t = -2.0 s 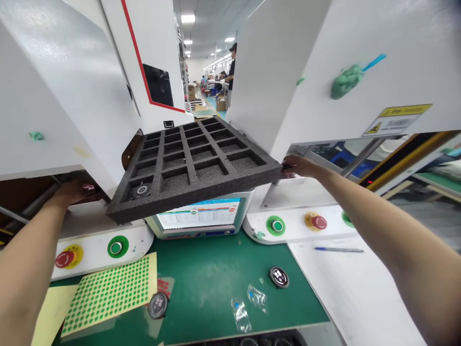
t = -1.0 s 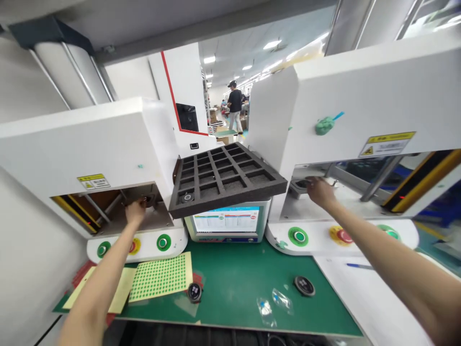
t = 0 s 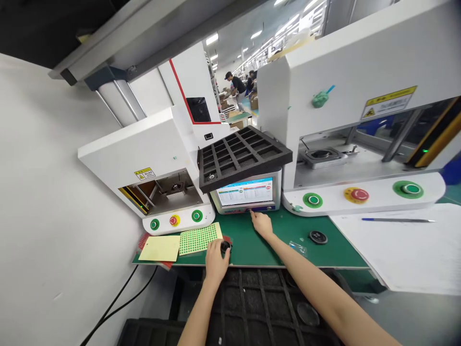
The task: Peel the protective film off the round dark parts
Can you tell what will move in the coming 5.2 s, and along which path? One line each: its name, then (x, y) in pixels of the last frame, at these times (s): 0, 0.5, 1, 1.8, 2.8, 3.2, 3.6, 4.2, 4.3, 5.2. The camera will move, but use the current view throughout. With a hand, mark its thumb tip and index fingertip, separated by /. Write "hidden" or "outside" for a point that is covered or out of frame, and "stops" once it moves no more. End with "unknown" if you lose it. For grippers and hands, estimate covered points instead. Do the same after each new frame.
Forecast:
round black watch case: (225, 247) (222, 242) (259, 297) (297, 345) (203, 274) (235, 291) (259, 301) (270, 310) (271, 311) (271, 318)
clear protective film with blue tab: (298, 247) (298, 247) (298, 247) (298, 247) (298, 247) (300, 245) (297, 308) (290, 327) (289, 338) (277, 320)
left hand: (225, 250)/(225, 243) (228, 235)/(227, 235) (270, 303)/(271, 291) outside/(306, 331) (213, 275)/(212, 268) (246, 291)/(239, 291) (268, 303)/(261, 297) (259, 297)/(278, 299) (256, 295)/(279, 300) (278, 320)/(274, 321)

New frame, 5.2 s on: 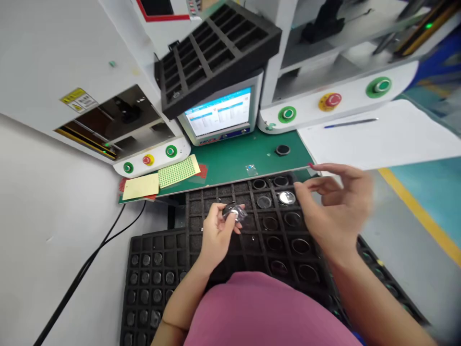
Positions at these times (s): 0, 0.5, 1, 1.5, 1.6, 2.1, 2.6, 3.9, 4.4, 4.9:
round black watch case: (233, 213) (265, 274) hidden hidden hidden hidden hidden hidden hidden hidden
round black watch case: (282, 150) (282, 150) (282, 150) (285, 145) (285, 144) (284, 165) (275, 235) (270, 257) (266, 254) (264, 241)
left hand: (236, 212)/(234, 214) (260, 274)/(261, 277) (258, 274)/(259, 273) (289, 152)/(284, 145) (293, 148)/(286, 142) (289, 157)/(285, 168) (275, 238)/(276, 229) (273, 264)/(280, 248) (274, 260)/(278, 243) (268, 245)/(272, 233)
right hand: (291, 187)/(317, 174) (351, 236)/(383, 230) (351, 234)/(364, 225) (365, 211)/(367, 209) (367, 212)/(368, 210) (347, 209)/(347, 204) (292, 242)/(336, 231) (293, 261)/(323, 264) (281, 276)/(321, 273) (281, 252)/(302, 262)

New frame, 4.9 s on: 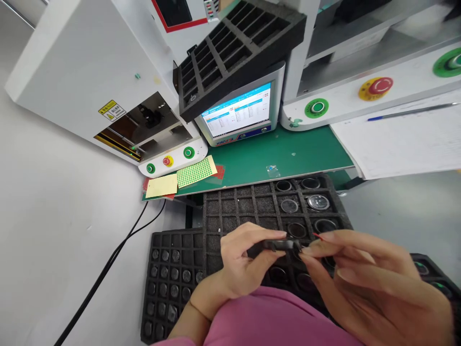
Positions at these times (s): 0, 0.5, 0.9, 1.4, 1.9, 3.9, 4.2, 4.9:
round black watch case: (281, 246) (218, 211) (192, 182) (201, 90) hidden hidden (212, 89) (212, 89)
round black watch case: hidden hidden hidden hidden hidden (177, 259) (168, 246) (247, 240)
left hand: (285, 251)/(290, 238) (227, 203)/(224, 206) (198, 173)/(203, 178) (197, 76)/(194, 78) (209, 95)/(205, 84) (180, 253)/(176, 254) (174, 238)/(173, 236) (238, 241)/(249, 228)
right hand: (303, 260)/(327, 274) (274, 179)/(282, 173) (278, 185)/(282, 180) (287, 187)/(288, 184) (285, 184)/(289, 178) unknown

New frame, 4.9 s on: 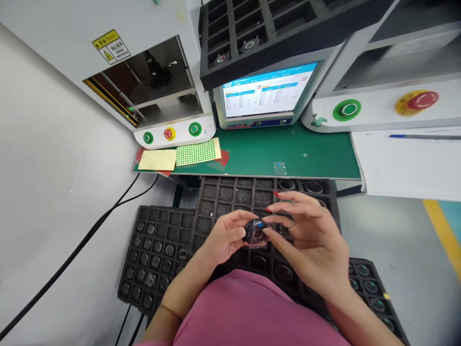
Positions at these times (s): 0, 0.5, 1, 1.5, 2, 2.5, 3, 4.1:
round black watch case: (256, 233) (241, 219) (242, 216) (256, 228) (269, 225) (237, 220) (254, 242) (260, 247)
clear protective film with blue tab: (258, 230) (319, 167) (319, 163) stops
left hand: (246, 232)/(255, 220) (235, 217)/(240, 211) (237, 217)/(240, 208) (247, 224)/(255, 212) (269, 253)/(257, 212) (234, 232)/(239, 205) (271, 277)/(261, 220) (276, 283)/(271, 223)
right hand: (268, 225)/(283, 212) (320, 160)/(338, 157) (329, 147)/(351, 143) (287, 222)/(315, 203) (272, 222)/(286, 187) (276, 218)/(293, 204) (273, 243)/(295, 204) (264, 241)/(273, 200)

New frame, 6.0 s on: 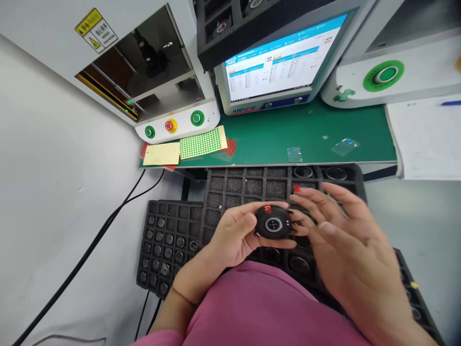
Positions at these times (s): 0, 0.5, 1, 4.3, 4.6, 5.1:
round black watch case: (273, 223) (273, 232) (280, 239) (258, 154) stops
left hand: (260, 216)/(288, 208) (276, 218)/(285, 230) (288, 237)/(296, 239) (239, 174)/(234, 165) (166, 214)/(164, 212) (151, 217)/(154, 216)
right hand: (314, 214)/(322, 188) (287, 218)/(292, 202) (282, 219)/(290, 208) unknown

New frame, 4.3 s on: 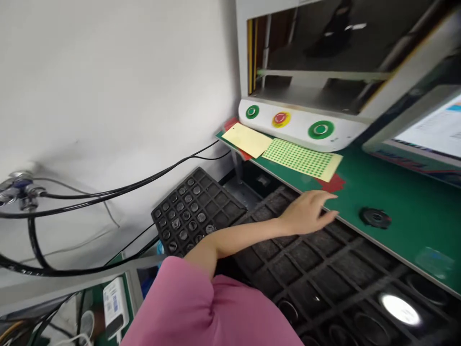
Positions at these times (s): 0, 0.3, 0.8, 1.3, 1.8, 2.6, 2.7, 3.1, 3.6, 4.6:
round black watch case: hidden hidden (198, 185) (322, 249) (337, 249) (426, 325) (438, 330) (433, 337) outside outside
clear protective film with blue tab: hidden hidden hidden (328, 253) outside outside stops
left hand: (331, 211)/(332, 198) (216, 183)/(213, 180) (203, 176)/(203, 176) (312, 241)/(306, 234) (334, 245)/(340, 234) (417, 312)/(381, 292) (408, 310)/(398, 299) outside outside outside

